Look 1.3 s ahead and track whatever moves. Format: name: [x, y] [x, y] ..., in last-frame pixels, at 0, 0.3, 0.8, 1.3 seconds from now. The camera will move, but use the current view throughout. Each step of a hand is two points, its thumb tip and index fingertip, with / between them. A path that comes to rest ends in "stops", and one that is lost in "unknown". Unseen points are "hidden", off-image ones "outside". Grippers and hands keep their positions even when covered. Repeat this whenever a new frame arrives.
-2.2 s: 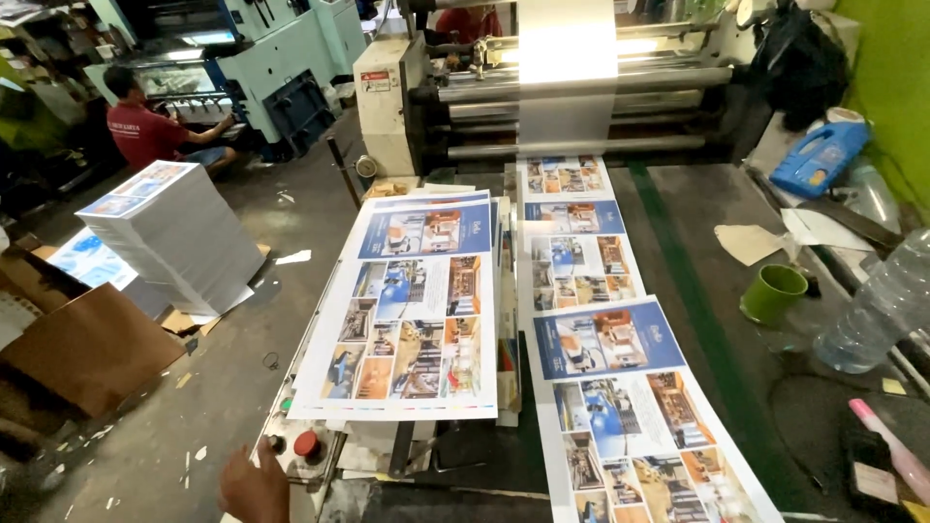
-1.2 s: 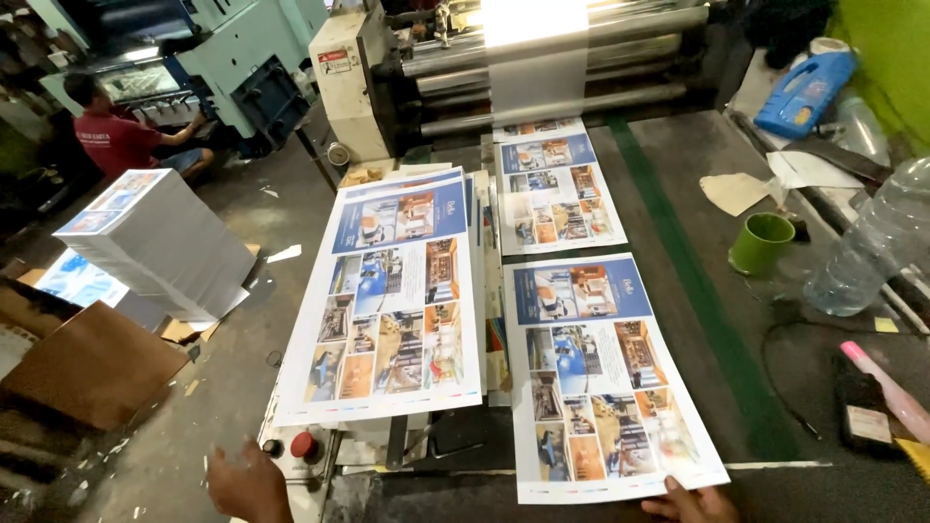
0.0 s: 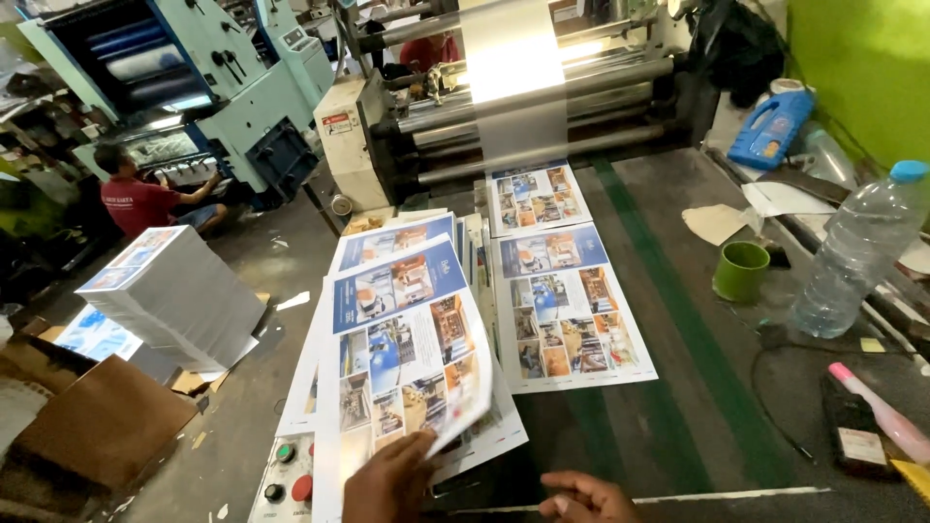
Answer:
printed brochure sheet: [407, 346] [472, 340] [546, 376] [603, 404]
printed brochure sheet: hidden [343, 379] [408, 369] [398, 359]
left hand: [433, 468]/[430, 431] [511, 478]/[504, 451] [480, 499]/[452, 444] [411, 465]/[409, 436]
right hand: [564, 498]/[550, 482] [564, 483]/[555, 453] unknown

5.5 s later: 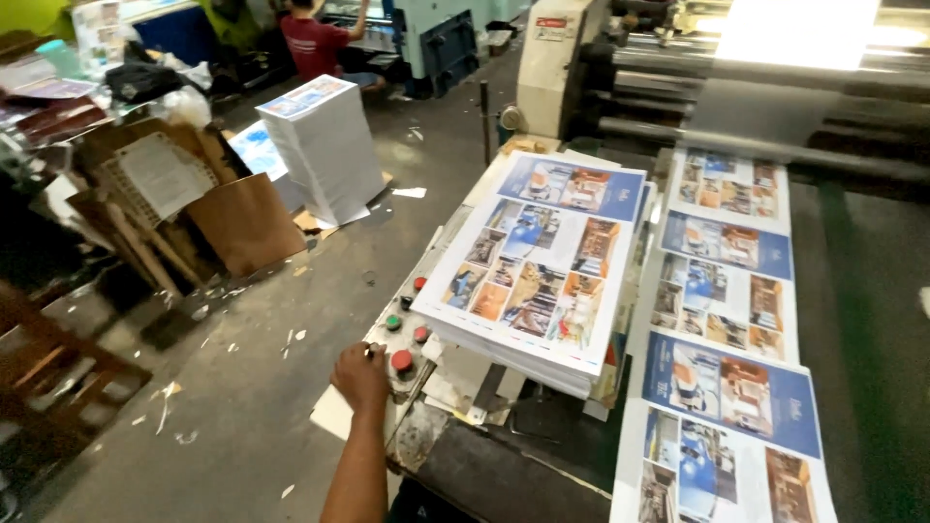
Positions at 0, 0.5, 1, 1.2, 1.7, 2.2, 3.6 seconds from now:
printed brochure sheet: hidden hidden [751, 424] [757, 394] [858, 348] stops
printed brochure sheet: [538, 250] [538, 250] [538, 250] [538, 250] [531, 240] [642, 363] [747, 396]
printed brochure sheet: hidden hidden hidden hidden hidden [536, 243] [565, 260]
left hand: [385, 351]/[370, 350] [381, 345]/[367, 341] [535, 350]/[521, 304] [544, 369]/[527, 317] [535, 330]/[538, 314] [644, 519]/[643, 474] [540, 349]/[545, 335]

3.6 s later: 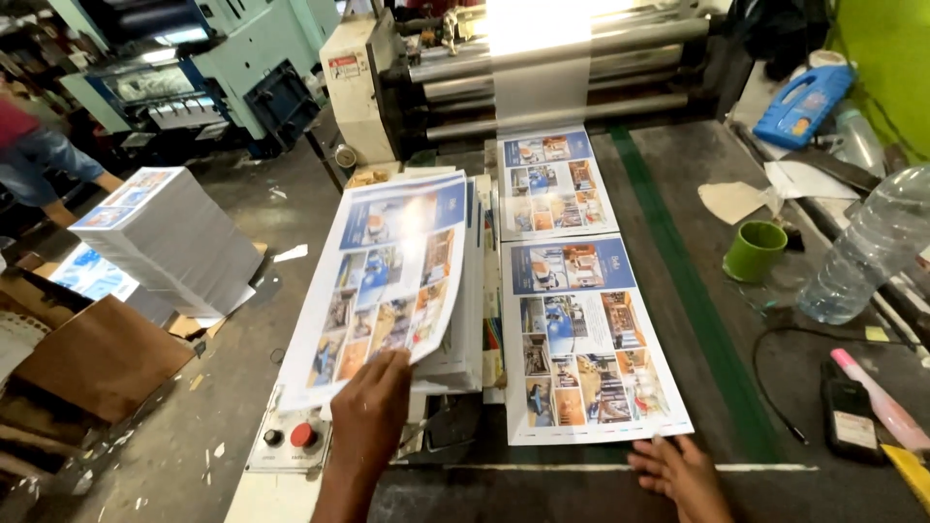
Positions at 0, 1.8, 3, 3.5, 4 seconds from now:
printed brochure sheet: [586, 331] [536, 182] stops
printed brochure sheet: [385, 283] [591, 375] [570, 239] stops
printed brochure sheet: hidden [394, 271] [557, 372] [577, 374] [593, 376]
printed brochure sheet: hidden hidden [386, 275] [393, 278] [400, 301]
left hand: [405, 369]/[404, 354] [418, 364]/[411, 354] [460, 399]/[452, 378] [426, 382]/[415, 356] [432, 396]/[430, 380]
right hand: [658, 439]/[658, 434] [682, 483]/[681, 464] [695, 483]/[692, 454] unknown

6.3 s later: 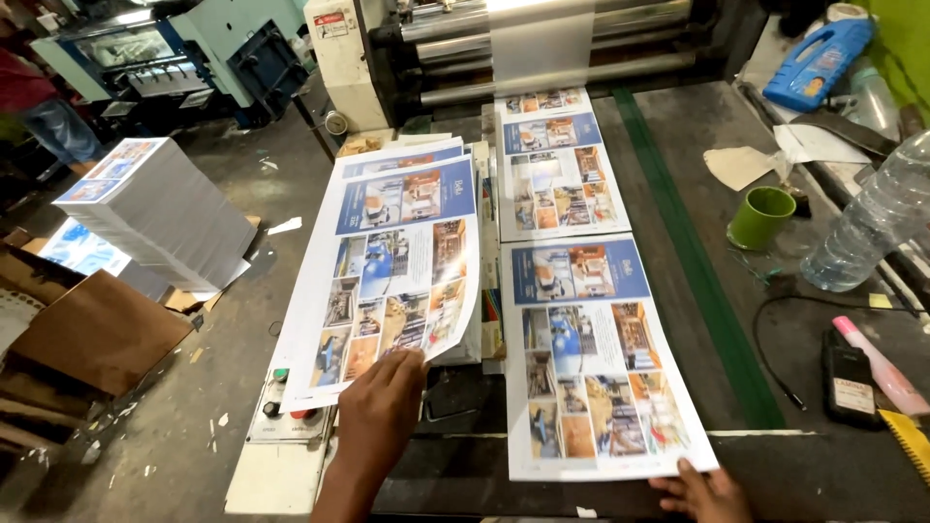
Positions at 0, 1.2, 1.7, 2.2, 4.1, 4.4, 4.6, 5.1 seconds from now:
printed brochure sheet: [593, 346] [556, 190] [556, 190] [556, 190] [556, 190] [556, 190] [556, 190] hidden
printed brochure sheet: [392, 269] hidden hidden [593, 344] [546, 128] stops
printed brochure sheet: hidden [383, 255] [379, 259] [393, 275] hidden [593, 357] [586, 333] [561, 198]
printed brochure sheet: hidden hidden hidden hidden [384, 255] [396, 276] [393, 291] [482, 336]
left hand: [422, 367]/[418, 354] [442, 376]/[406, 333] [395, 347]/[396, 335] [428, 389]/[427, 367] [401, 345]/[398, 341] [437, 378]/[430, 375] [434, 386]/[427, 382] [579, 467]/[572, 450]

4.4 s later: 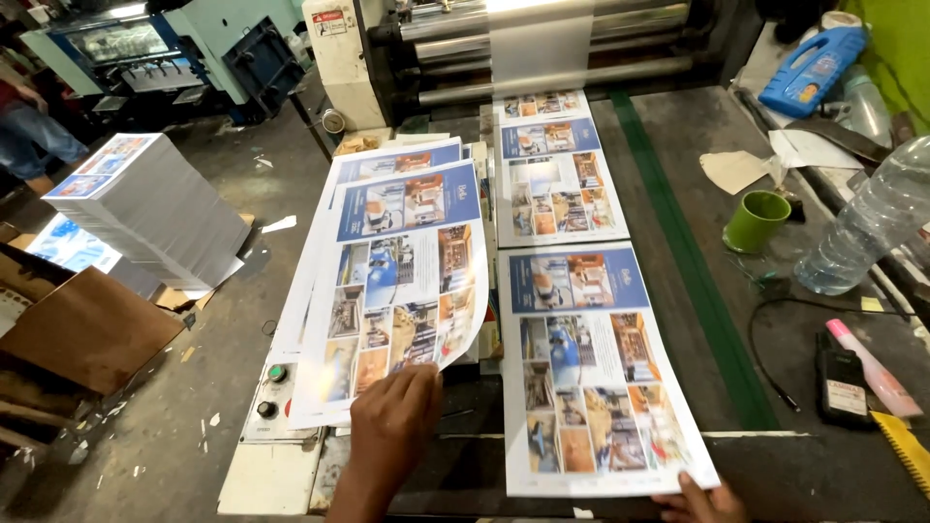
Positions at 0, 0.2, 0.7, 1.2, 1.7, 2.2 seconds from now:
printed brochure sheet: [593, 359] [586, 335] [564, 199] stops
printed brochure sheet: [397, 276] [393, 291] [481, 336] [591, 354] [594, 360] [596, 367]
printed brochure sheet: hidden hidden [372, 254] [372, 254] [387, 250] [400, 282]
left hand: [437, 380]/[430, 376] [435, 388]/[427, 383] [580, 469]/[573, 452] [435, 371]/[414, 338] [402, 345]/[400, 338] [433, 388]/[427, 381]
right hand: [681, 478]/[681, 457] [674, 448]/[673, 441] [598, 459]/[580, 439] [715, 490]/[711, 463] unknown

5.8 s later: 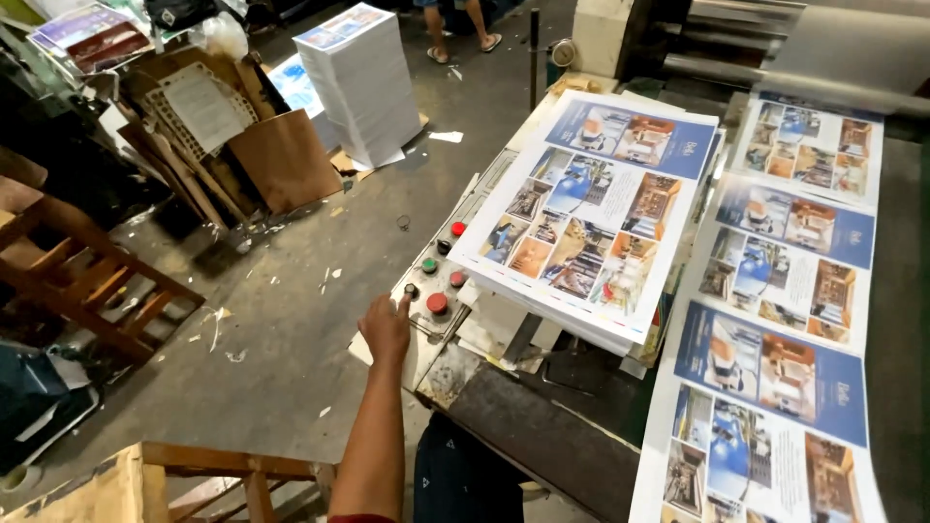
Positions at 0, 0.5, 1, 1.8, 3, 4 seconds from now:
printed brochure sheet: hidden hidden [786, 408] outside stops
printed brochure sheet: [589, 203] [589, 203] [589, 203] [599, 221] [725, 420] [883, 325]
printed brochure sheet: hidden hidden hidden hidden [579, 225] [703, 356]
left hand: [405, 297]/[388, 297] [416, 299]/[406, 297] [481, 294]/[463, 269] [572, 309]/[575, 301] [561, 341]/[567, 322] [688, 468]/[679, 427]

